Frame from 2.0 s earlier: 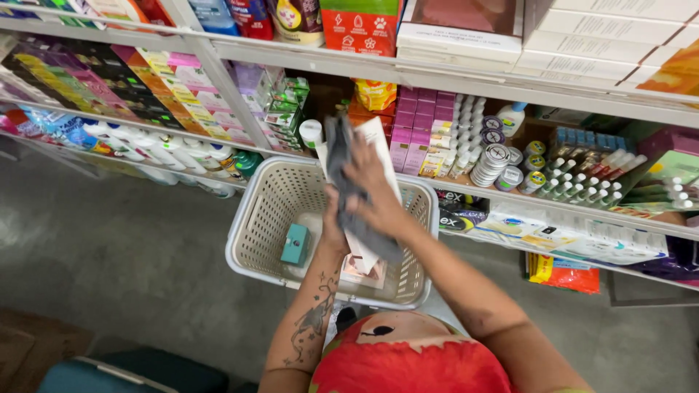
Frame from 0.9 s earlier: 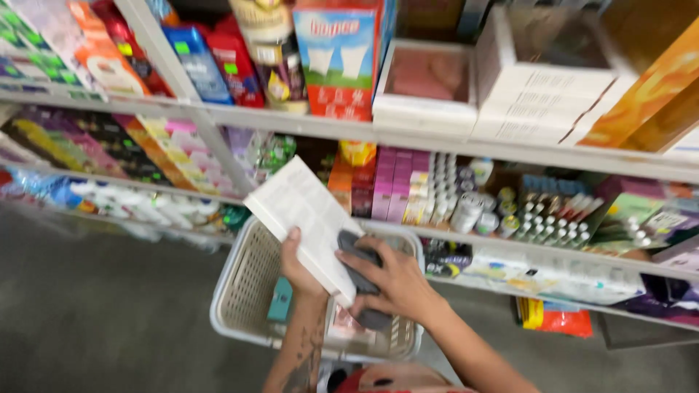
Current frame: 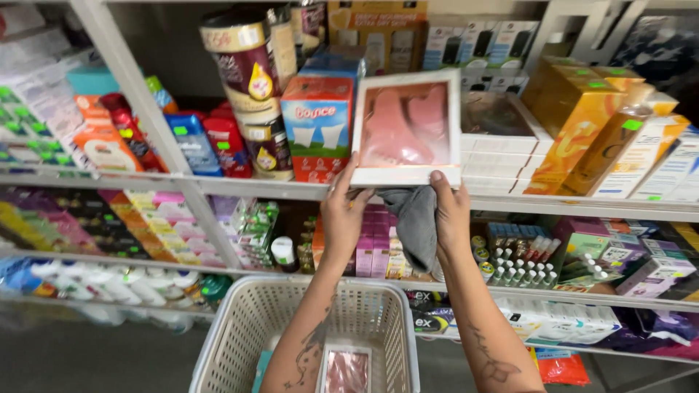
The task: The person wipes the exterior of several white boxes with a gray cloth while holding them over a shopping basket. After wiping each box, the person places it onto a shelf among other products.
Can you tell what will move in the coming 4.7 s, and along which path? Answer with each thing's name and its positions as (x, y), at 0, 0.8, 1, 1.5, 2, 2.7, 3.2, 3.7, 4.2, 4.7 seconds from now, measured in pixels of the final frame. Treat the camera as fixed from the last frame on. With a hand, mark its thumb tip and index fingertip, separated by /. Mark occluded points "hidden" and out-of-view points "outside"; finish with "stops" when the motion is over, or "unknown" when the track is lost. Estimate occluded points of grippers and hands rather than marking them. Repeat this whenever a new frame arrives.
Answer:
gray cloth: (415, 224) (427, 241) (423, 233) (419, 221) (420, 222) (348, 335) (348, 355) (361, 346) (310, 316) (305, 275)
white box with pink stones: (407, 128) (394, 154) (389, 151) stops
white box with pink stones: (346, 370) (346, 370) (346, 370) (346, 370) (346, 370) (346, 370) (341, 337) (342, 341) (329, 326) (298, 312)
left hand: (372, 192)/(355, 154) (364, 183)/(346, 167) (358, 179)/(345, 170) (354, 172)/(343, 170) (352, 172)/(346, 173) (333, 308)/(333, 310) (328, 348)/(324, 354) (344, 347)/(345, 351) (329, 347)/(323, 327) (300, 328)/(305, 304)
right hand: (438, 176)/(443, 164) (432, 197)/(449, 183) (429, 187)/(438, 176) (429, 174)/(440, 171) (433, 175)/(443, 183) (341, 314)/(343, 305) (347, 340)/(364, 342) (352, 336)/(364, 337) (305, 308)/(299, 288) (302, 254)/(306, 253)

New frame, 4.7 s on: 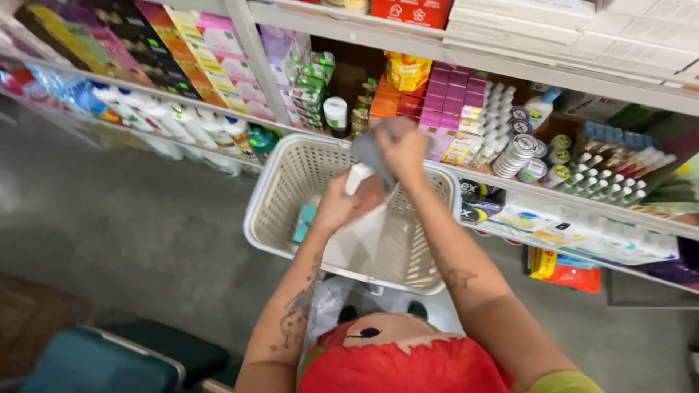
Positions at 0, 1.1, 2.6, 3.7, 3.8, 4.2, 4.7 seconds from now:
gray cloth: (374, 153) (400, 162) (531, 169) (574, 198) (521, 221) (562, 205) (585, 241)
white box with pink stones: (366, 191) (378, 201) (510, 230) (581, 205) (566, 190) (517, 205) (537, 226)
left hand: (357, 206)/(366, 184) (373, 194)/(371, 167) (469, 176)/(473, 168) (492, 163)/(511, 168) (470, 158)/(479, 157) (438, 167)/(454, 167) (467, 171)/(476, 178)
right hand: (375, 129)/(379, 129) (406, 126)/(414, 140) (528, 166)/(551, 138) (556, 225)/(584, 196) (513, 251)/(516, 222) (569, 204)/(580, 186) (574, 243)/(592, 225)

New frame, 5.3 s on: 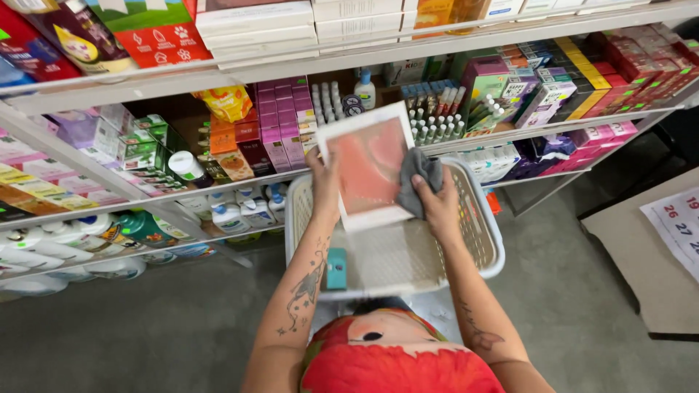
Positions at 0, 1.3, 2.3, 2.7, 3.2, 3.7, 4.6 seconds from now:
gray cloth: (417, 180) (400, 145) (469, 102) (385, 102) (327, 132) (336, 127) (281, 126)
white box with pink stones: (369, 167) (387, 194) (400, 151) (376, 166) (332, 160) (313, 170) (299, 184)
left hand: (333, 146)/(322, 148) (399, 179)/(396, 158) (397, 150)/(381, 147) (364, 145)/(361, 155) (276, 137)/(299, 144) (254, 142)/(274, 158) (270, 167)/(286, 164)
right hand: (414, 177)/(425, 164) (420, 142)/(409, 108) (469, 102)/(476, 79) (392, 94)/(387, 65) (310, 145)/(315, 107) (331, 117)/(338, 94) (278, 132)/(271, 95)

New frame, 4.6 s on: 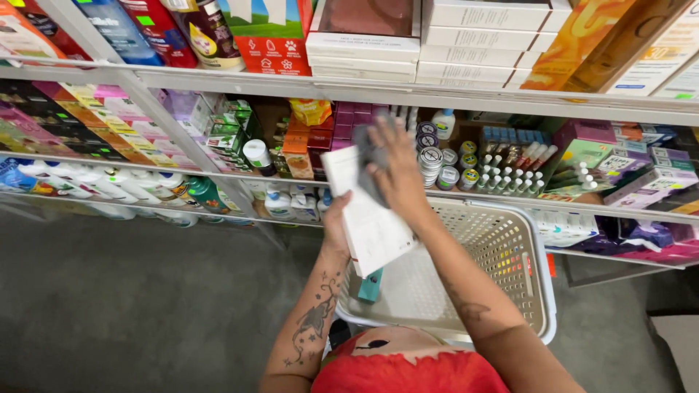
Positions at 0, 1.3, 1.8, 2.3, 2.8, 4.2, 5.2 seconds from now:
gray cloth: (371, 160) (354, 219) (379, 168) (374, 233) (442, 206) (408, 70) (414, 91)
white box with pink stones: (369, 213) (346, 173) (392, 232) (369, 177) (388, 178) outside (371, 14)
left hand: (347, 190)/(361, 189) (306, 184)/(324, 161) (359, 191)/(385, 187) (350, 166)/(357, 142) (348, 202)/(305, 155) (339, 65)/(304, 14) (316, 49)/(307, 45)
right hand: (367, 166)/(371, 128) (347, 263)/(331, 223) (374, 178)/(368, 143) (355, 244)/(385, 197) (437, 203)/(429, 198) (406, 57)/(410, 34) (412, 84)/(420, 51)

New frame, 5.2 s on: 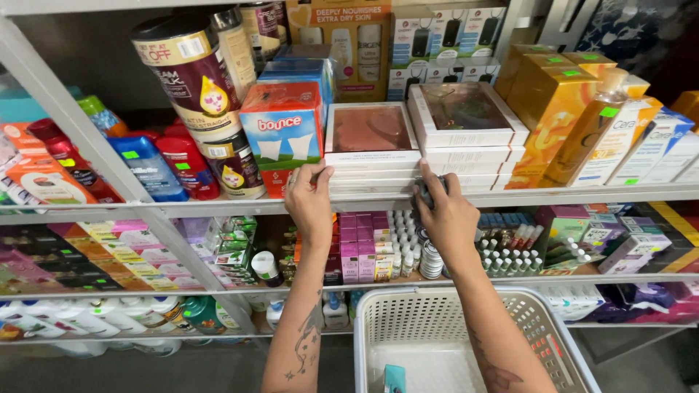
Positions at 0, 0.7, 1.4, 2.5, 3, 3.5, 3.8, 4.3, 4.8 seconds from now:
gray cloth: (422, 194) (510, 177) (553, 347) (476, 378) outside stops
white box with green roller: (464, 112) (482, 114) (500, 308) (423, 359) outside stops
white box with green roller: (467, 154) (467, 154) (467, 154) (467, 154) (467, 154) (487, 142) (558, 202) (475, 354) (430, 364)
left hand: (335, 169)/(328, 168) (457, 149)/(470, 132) (478, 307)/(481, 284) (411, 383)/(413, 385) (480, 287)/(474, 281) (441, 178)/(458, 158) (516, 183)/(540, 171) (451, 359)/(452, 340) (420, 380)/(428, 371)
right hand: (416, 188)/(420, 163) (519, 154)/(513, 128) (545, 338)/(527, 292) (442, 378)/(435, 375) (472, 333)/(467, 333) (512, 180)/(500, 153) (590, 184)/(600, 179) (503, 370)/(491, 342) (451, 384)/(438, 372)

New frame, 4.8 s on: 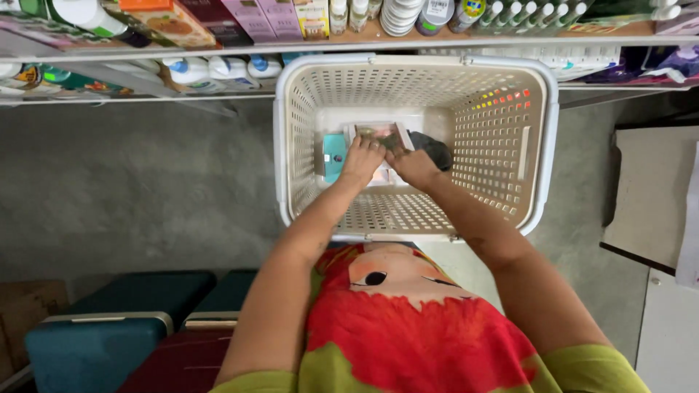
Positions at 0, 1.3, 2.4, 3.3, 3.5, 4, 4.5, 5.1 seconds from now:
white box with green roller: (381, 144) (435, 275) hidden hidden hidden hidden hidden hidden
white box with green roller: hidden hidden (385, 129) (396, 192) (396, 192) (396, 192) (396, 192) hidden
white box with green roller: hidden hidden hidden hidden hidden hidden (425, 151) (389, 133)

